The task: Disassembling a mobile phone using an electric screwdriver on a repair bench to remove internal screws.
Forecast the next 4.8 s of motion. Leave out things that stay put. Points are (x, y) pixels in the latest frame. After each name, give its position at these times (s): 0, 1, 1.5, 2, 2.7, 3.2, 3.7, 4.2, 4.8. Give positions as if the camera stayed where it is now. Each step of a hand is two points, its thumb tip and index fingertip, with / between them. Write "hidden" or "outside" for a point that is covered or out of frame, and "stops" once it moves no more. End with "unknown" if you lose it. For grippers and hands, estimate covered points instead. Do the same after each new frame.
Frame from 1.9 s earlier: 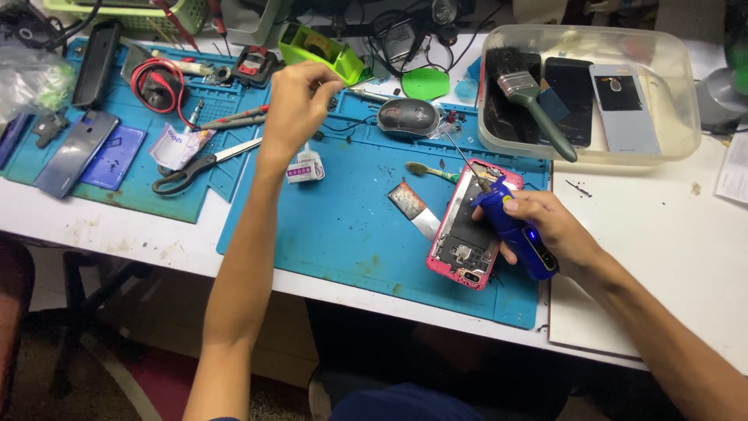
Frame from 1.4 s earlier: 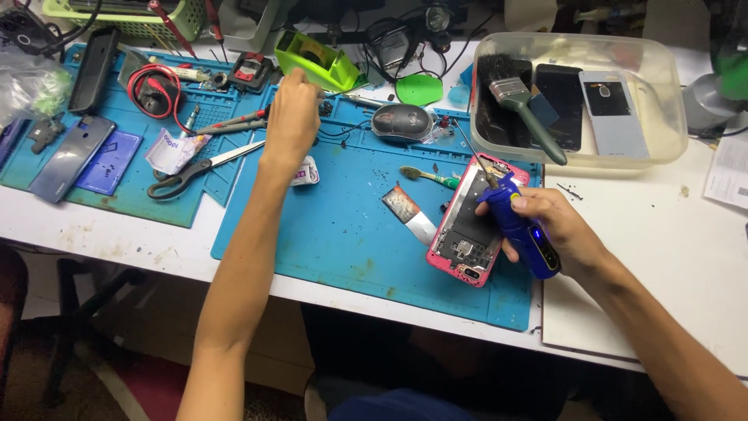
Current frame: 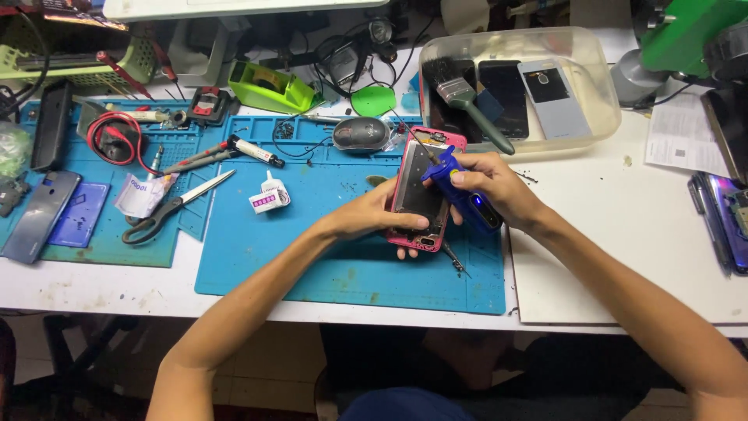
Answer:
pink phone frame: (424, 189) (337, 106) (336, 104) (338, 106) (339, 108) (338, 106) (343, 110) (343, 114) (380, 137)
blue electric screwdriver: (464, 194) (468, 185) (465, 187) (465, 188) (467, 192) (464, 194) (462, 199) (461, 202) (482, 172)
left hand: (425, 229)/(441, 189) (365, 117)/(380, 99) (364, 125)/(374, 88) (366, 128)/(371, 87) (366, 127)/(371, 88) (368, 119)/(385, 104) (371, 127)/(378, 97) (370, 131)/(377, 97) (389, 166)/(411, 131)
right hand: (451, 179)/(425, 173) (454, 191)/(447, 179) (450, 195)/(446, 181) (451, 195)/(448, 180) (450, 201)/(449, 183) (447, 202)/(446, 185) (444, 207)/(444, 191) (444, 210)/(443, 193) (465, 177)/(464, 156)

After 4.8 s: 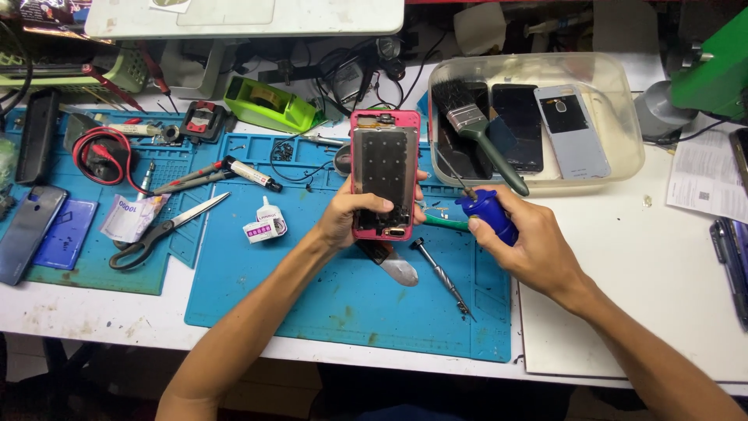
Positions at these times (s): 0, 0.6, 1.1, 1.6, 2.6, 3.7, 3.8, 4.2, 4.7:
pink phone frame: (383, 175) (392, 187) (394, 189) (393, 189) (407, 202) stops
blue electric screwdriver: (492, 216) (499, 214) (496, 217) (497, 215) (489, 223) (480, 234) (478, 237) (477, 238) (473, 243)
left hand: (392, 209)/(417, 170) (398, 205)/(425, 191) (396, 208)/(423, 191) (395, 209)/(422, 190) (395, 175)/(438, 211) (384, 174)/(422, 204) (386, 177)/(422, 202) (386, 175)/(422, 198) (385, 176)/(425, 193)
right hand: (474, 223)/(473, 196) (477, 220)/(481, 197) (476, 223)/(478, 203) (477, 222)/(480, 203) (469, 229)/(470, 203) (458, 244)/(460, 218) (455, 247)/(458, 221) (456, 248)/(458, 223) (452, 250)/(453, 228)

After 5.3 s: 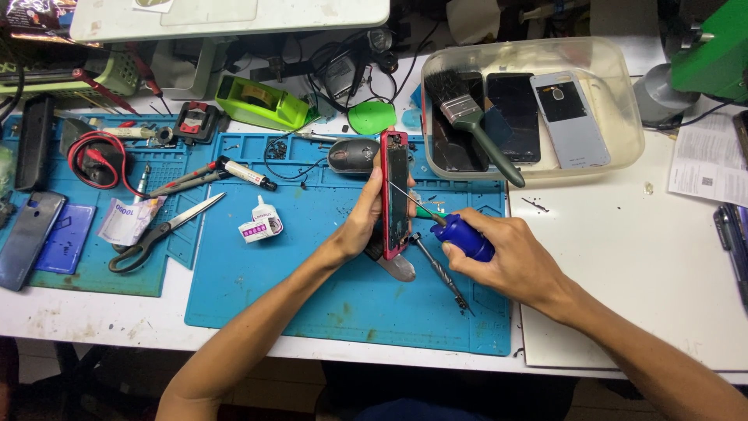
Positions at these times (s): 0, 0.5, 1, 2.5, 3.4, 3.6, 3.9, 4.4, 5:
pink phone frame: (395, 194) (396, 196) (394, 196) (390, 191) (376, 169) (379, 173) (378, 172) (394, 191) (395, 192)
blue electric screwdriver: (466, 239) (466, 237) (465, 239) (461, 244) (472, 227) (463, 237) (453, 248) (456, 245) (452, 254)
left hand: (375, 173)/(418, 186) (377, 169)/(409, 152) (374, 176)/(418, 182) (366, 169)/(414, 179) (344, 138)/(409, 151) (344, 140)/(413, 155) (343, 144)/(407, 154) (371, 153)/(434, 180) (370, 152)/(432, 182)
right hand: (444, 246)/(444, 225) (444, 245)/(446, 225) (444, 247)/(445, 228) (440, 255)/(443, 232) (451, 238)/(449, 207) (445, 248)/(441, 217) (439, 263)/(436, 228) (438, 259)/(435, 226) (432, 270)/(430, 236)

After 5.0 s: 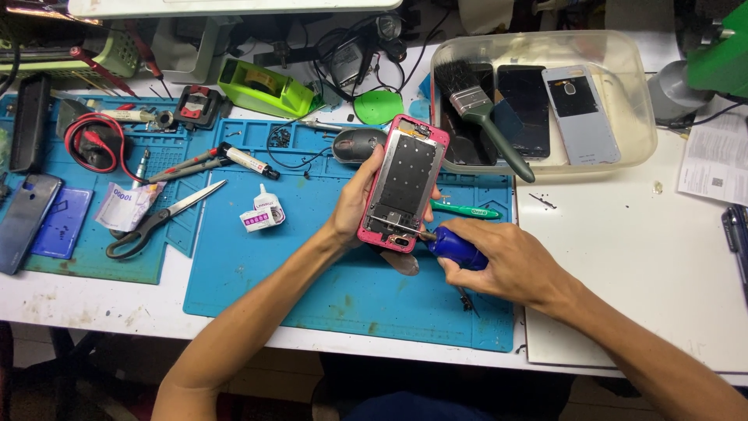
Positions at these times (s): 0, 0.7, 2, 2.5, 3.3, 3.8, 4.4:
pink phone frame: (403, 184) (399, 180) (360, 164) (360, 161) (369, 153) stops
blue electric screwdriver: (459, 249) (456, 256) (453, 256) (452, 257) (476, 241) stops
left hand: (380, 141)/(442, 175) (377, 148)/(436, 172) (330, 158)/(383, 145) (327, 151)/(376, 134) (330, 128)/(400, 135) stops
right hand: (439, 264)/(437, 230) (438, 274)/(433, 238) (435, 271)/(433, 237) (434, 269)/(434, 236) (458, 258)/(454, 222) (461, 258)/(457, 226) (463, 259)/(463, 227)

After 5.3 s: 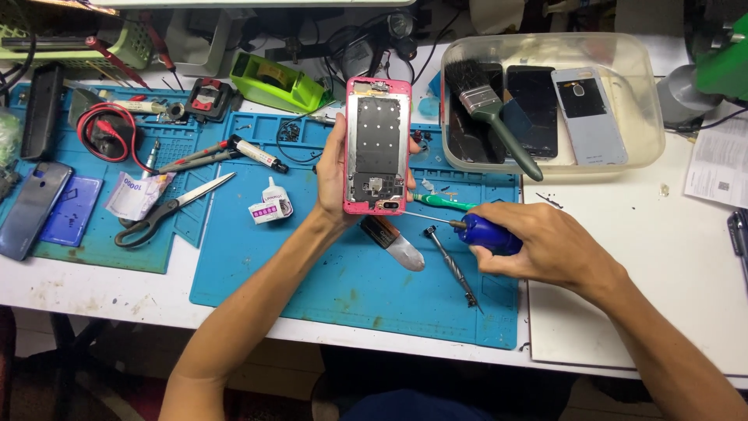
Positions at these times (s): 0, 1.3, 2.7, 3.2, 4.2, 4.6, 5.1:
pink phone frame: (378, 146) (396, 168) (396, 163) (395, 162) (415, 190) (458, 218) (454, 223)
blue electric screwdriver: (491, 235) (518, 199) (514, 203) (513, 199) (515, 257) (503, 261) (500, 259)
left hand: (339, 116)/(408, 129) (368, 129)/(434, 162) (363, 126)/(431, 160) (359, 124)/(431, 151) (413, 166)/(422, 139) (438, 200)/(434, 135) (415, 177)/(410, 173)
right hand: (471, 253)/(468, 219) (492, 207)/(498, 190) (487, 210)/(498, 196) (492, 204)/(499, 192) (478, 242)/(456, 221) (467, 247)/(442, 225) (458, 262)/(441, 226)

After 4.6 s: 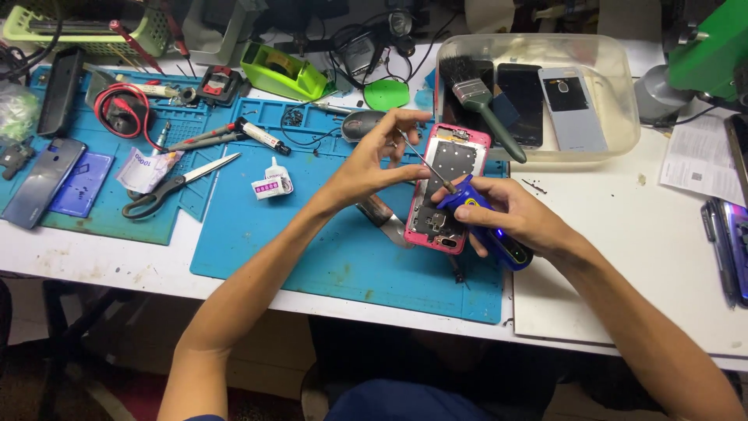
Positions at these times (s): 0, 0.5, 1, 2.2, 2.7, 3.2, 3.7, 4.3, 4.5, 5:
pink phone frame: (446, 188) (443, 195) (444, 195) (442, 190) (402, 148) (382, 130) (378, 132) (386, 142) (390, 142) (395, 153)
blue electric screwdriver: (485, 222) (484, 224) (486, 223) (486, 219) (625, 124) (669, 191) (651, 197) stops
slim silver precision screwdriver: (456, 270) (456, 270) (456, 270) (456, 270) (456, 270) (456, 270) (456, 270) (441, 170) (444, 180) (434, 196)
left hand: (430, 173)/(427, 113) (408, 150)/(404, 147) (272, 53)/(271, 63) (425, 183)/(435, 169) (392, 141)/(402, 111) (362, 117)/(407, 120) (339, 109)/(401, 120) (356, 120)/(412, 131) (360, 125)/(413, 128) (374, 138)/(415, 129)
right hand: (453, 213)/(433, 197) (446, 229)/(433, 201) (451, 227)/(433, 209) (447, 229)/(433, 198) (599, 133)/(617, 99) (644, 177)/(672, 157) (500, 215)/(515, 216) (456, 190)/(460, 186) (460, 195)/(448, 171) (433, 206)/(433, 197)

